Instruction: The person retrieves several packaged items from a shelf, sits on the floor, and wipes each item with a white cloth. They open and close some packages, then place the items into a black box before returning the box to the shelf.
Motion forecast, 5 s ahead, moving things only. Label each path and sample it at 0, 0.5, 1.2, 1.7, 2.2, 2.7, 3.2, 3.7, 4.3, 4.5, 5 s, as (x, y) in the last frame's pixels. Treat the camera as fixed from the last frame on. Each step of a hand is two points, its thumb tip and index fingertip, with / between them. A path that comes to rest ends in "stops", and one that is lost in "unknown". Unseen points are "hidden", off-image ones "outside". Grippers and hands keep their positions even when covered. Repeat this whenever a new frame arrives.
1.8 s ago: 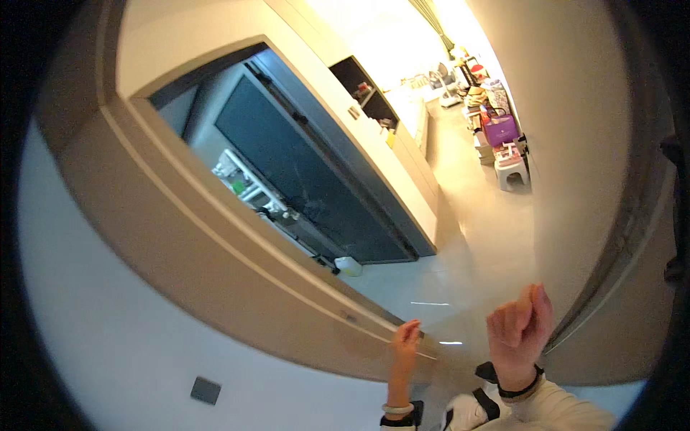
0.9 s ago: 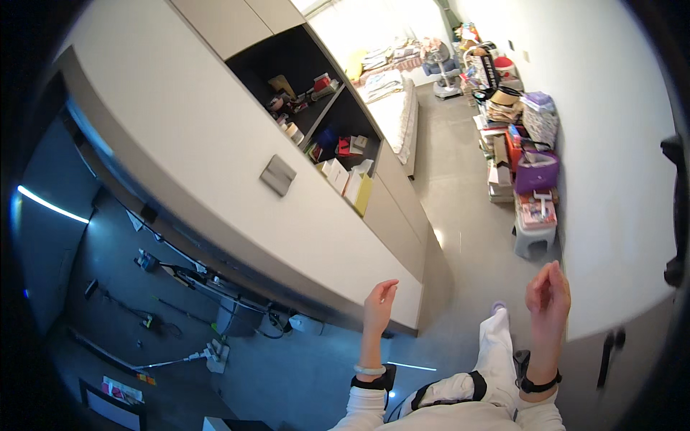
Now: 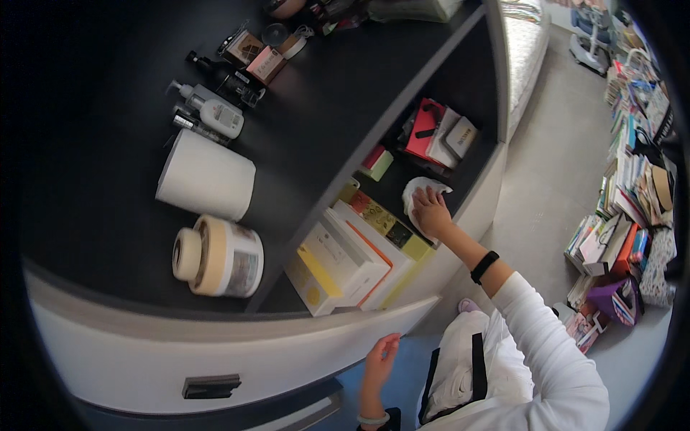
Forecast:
white cloth: (418, 194) (402, 202) (483, 213) (527, 171) (512, 179) (494, 188) (492, 194) (490, 197) stops
black box with red bag and manicure case: (440, 138) (440, 138) (440, 138) (439, 145) (446, 150) (451, 151) (453, 148) stops
left hand: (396, 343)/(398, 337) (466, 329)/(462, 324) (473, 221)/(468, 225) (436, 183)/(437, 191) (441, 189)/(445, 199) (452, 196)/(457, 212) (368, 127)/(358, 124) (364, 125)/(351, 120) (352, 122)/(338, 113) (350, 123)/(337, 115) (341, 125)/(331, 119)
right hand: (414, 211)/(413, 196) (406, 219)/(396, 202) (493, 190)/(481, 207) (531, 154)/(522, 157) (505, 161)/(497, 166) (477, 164)/(475, 176) (479, 170)/(477, 183) stops

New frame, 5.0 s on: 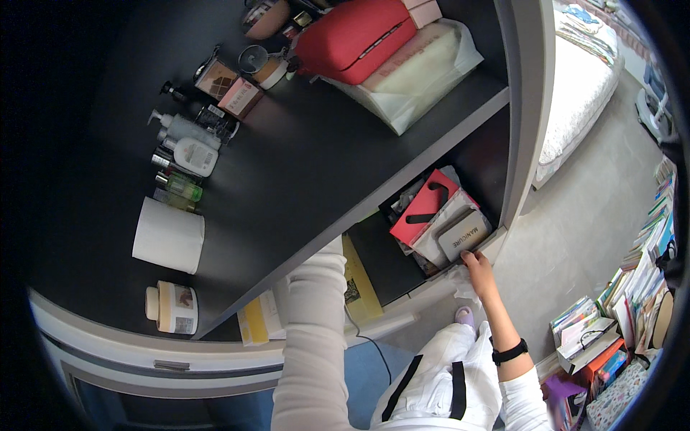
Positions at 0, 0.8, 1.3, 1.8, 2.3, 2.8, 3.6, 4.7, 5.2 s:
white cloth: (461, 282) (496, 356) (602, 421) (619, 357) (623, 313) (578, 302) (553, 309) (556, 303) (556, 303)
red cartoon envelope pack: hidden hidden hidden hidden (553, 300) (536, 307) (534, 294) (560, 287) (559, 283)
cream package with dark mask: hidden hidden hidden hidden (565, 285) (544, 297) (541, 300) (539, 299) (544, 288)
white mask package: hidden hidden hidden hidden hidden (551, 309) (547, 293) (543, 298) (543, 298)
large green pouch: hidden hidden hidden hidden (530, 322) (514, 316) (517, 291) stops
lime green KAZUKOIN package: hidden (341, 191) (503, 310) (575, 291) hidden hidden hidden (546, 280) (546, 280)
left hand: (338, 153)/(328, 144) (322, 212)/(316, 199) (459, 353)/(476, 347) (546, 309)/(553, 304) (542, 302)/(539, 294) (526, 303)/(525, 299) (532, 284)/(538, 279) (533, 295)/(530, 297) (536, 283)/(538, 281)
right hand: (464, 252)/(464, 262) (474, 290)/(464, 299) (579, 295)/(530, 307) (585, 327)/(568, 320) (566, 326)/(574, 316) (549, 311)/(549, 309) (542, 319)/(542, 321) (550, 301)/(557, 299) (548, 295)/(547, 295)

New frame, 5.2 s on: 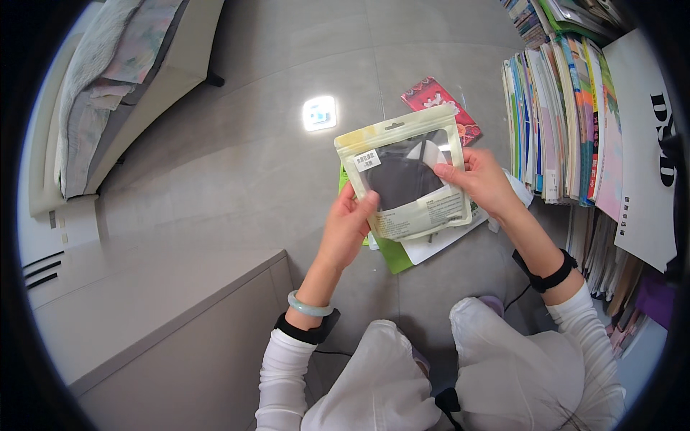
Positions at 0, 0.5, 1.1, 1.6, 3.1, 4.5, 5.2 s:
cream package with dark mask: (404, 175) (472, 97) (469, 82) stops
white mask package: (437, 244) (437, 244) (436, 198) (431, 97) (434, 83) (464, 128) (464, 128)
small olive green pouch: hidden hidden hidden (445, 205) (418, 153) (415, 184) (412, 197)
left hand: (372, 192)/(376, 180) (374, 205)/(355, 193) (409, 248)/(426, 230) (322, 158)/(308, 139) (395, 179)/(369, 150) (396, 200)/(387, 181) (417, 200)/(416, 207)
right hand: (435, 171)/(436, 172) (489, 100)/(487, 98) (468, 141)/(455, 134) (479, 128)/(478, 108) (457, 174)/(452, 144) (454, 196)/(440, 178) (426, 214)/(424, 199)

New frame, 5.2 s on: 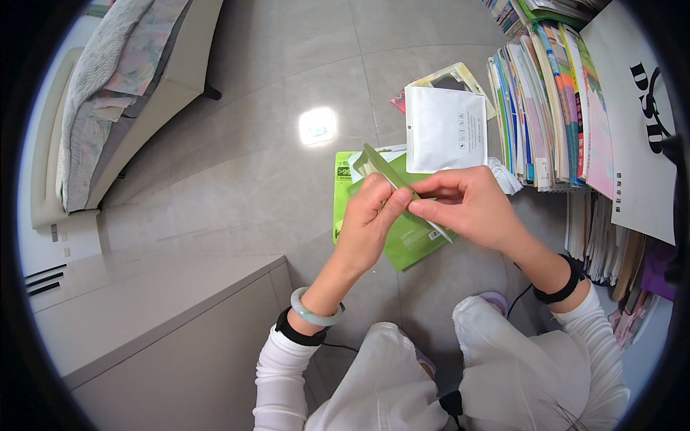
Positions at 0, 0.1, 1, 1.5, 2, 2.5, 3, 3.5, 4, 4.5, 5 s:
small olive green pouch: (401, 191) (404, 193) (393, 182) (410, 179) (427, 164) (431, 171) (416, 201) (392, 209) (417, 184) (420, 148) (454, 116)
large green pouch: (410, 239) (410, 239) (410, 239) (410, 239) (410, 239) (410, 239) (410, 239) (410, 239) (410, 239) (410, 239) (424, 216)
left hand: (405, 192)/(406, 200) (407, 194)/(406, 204) (403, 187)/(410, 199) (394, 199)/(394, 215) (386, 191)/(387, 176) (409, 206)/(431, 180) (395, 181)/(396, 174) (369, 189)/(370, 183) (391, 188)/(392, 179) (373, 161)/(358, 148) (373, 196)/(364, 190)
right hand: (415, 204)/(412, 191) (421, 206)/(418, 198) (419, 198)/(423, 196) (440, 155)/(441, 152) (450, 165)/(453, 157) (451, 165)/(453, 158) (439, 185)/(439, 183) (423, 194)/(422, 184) (423, 185)/(412, 171) (449, 127)/(446, 122) (480, 141)/(492, 129)

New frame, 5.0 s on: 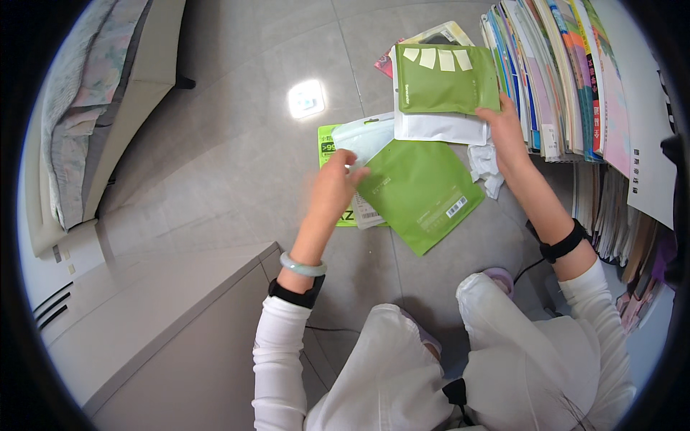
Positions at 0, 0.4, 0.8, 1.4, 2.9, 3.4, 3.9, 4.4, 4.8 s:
large green pouch: (418, 194) (390, 207) (397, 115) (387, 109) (416, 182) (415, 187) (409, 175) (406, 186) (409, 196)
left hand: (362, 171)/(352, 165) (350, 214)/(341, 217) (321, 149)/(312, 115) (334, 137)/(331, 130) (364, 201)/(349, 220) (361, 200)/(346, 219) (361, 186)/(357, 184) (396, 196)/(404, 185) (403, 220)/(406, 216)
right hand: (478, 105)/(490, 92) (466, 113)/(462, 89) (443, 132)/(431, 110) (460, 142)/(438, 127) (465, 145)/(454, 131) (463, 150)/(453, 133) (456, 162)/(448, 143) (458, 188)/(445, 164) (462, 190)/(445, 163)

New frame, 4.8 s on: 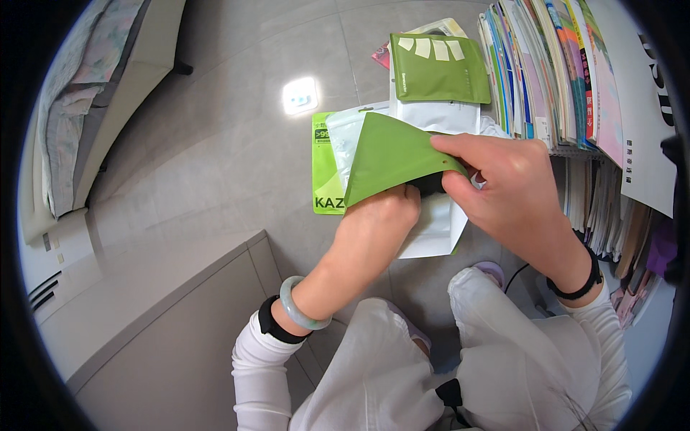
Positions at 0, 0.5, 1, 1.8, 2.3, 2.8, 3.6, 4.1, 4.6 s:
large green pouch: (404, 172) (429, 67) (434, 161) (408, 189) (414, 152) (411, 156) (395, 179) (386, 137) (289, 121)
left hand: (395, 204)/(399, 200) (352, 163)/(322, 146) (395, 143)/(374, 97) (383, 207)/(380, 198) (373, 161)/(382, 161) (385, 158)/(380, 156) (374, 179)/(372, 164) (329, 144)/(324, 138) (260, 137)/(266, 131)
right hand: (457, 168)/(441, 141) (481, 83)/(473, 75) (455, 138)/(454, 150) (438, 185)/(435, 182) (440, 160)/(439, 155) (448, 143)/(432, 133) (415, 170)/(407, 161) (422, 102)/(415, 105) (458, 90)/(445, 99)

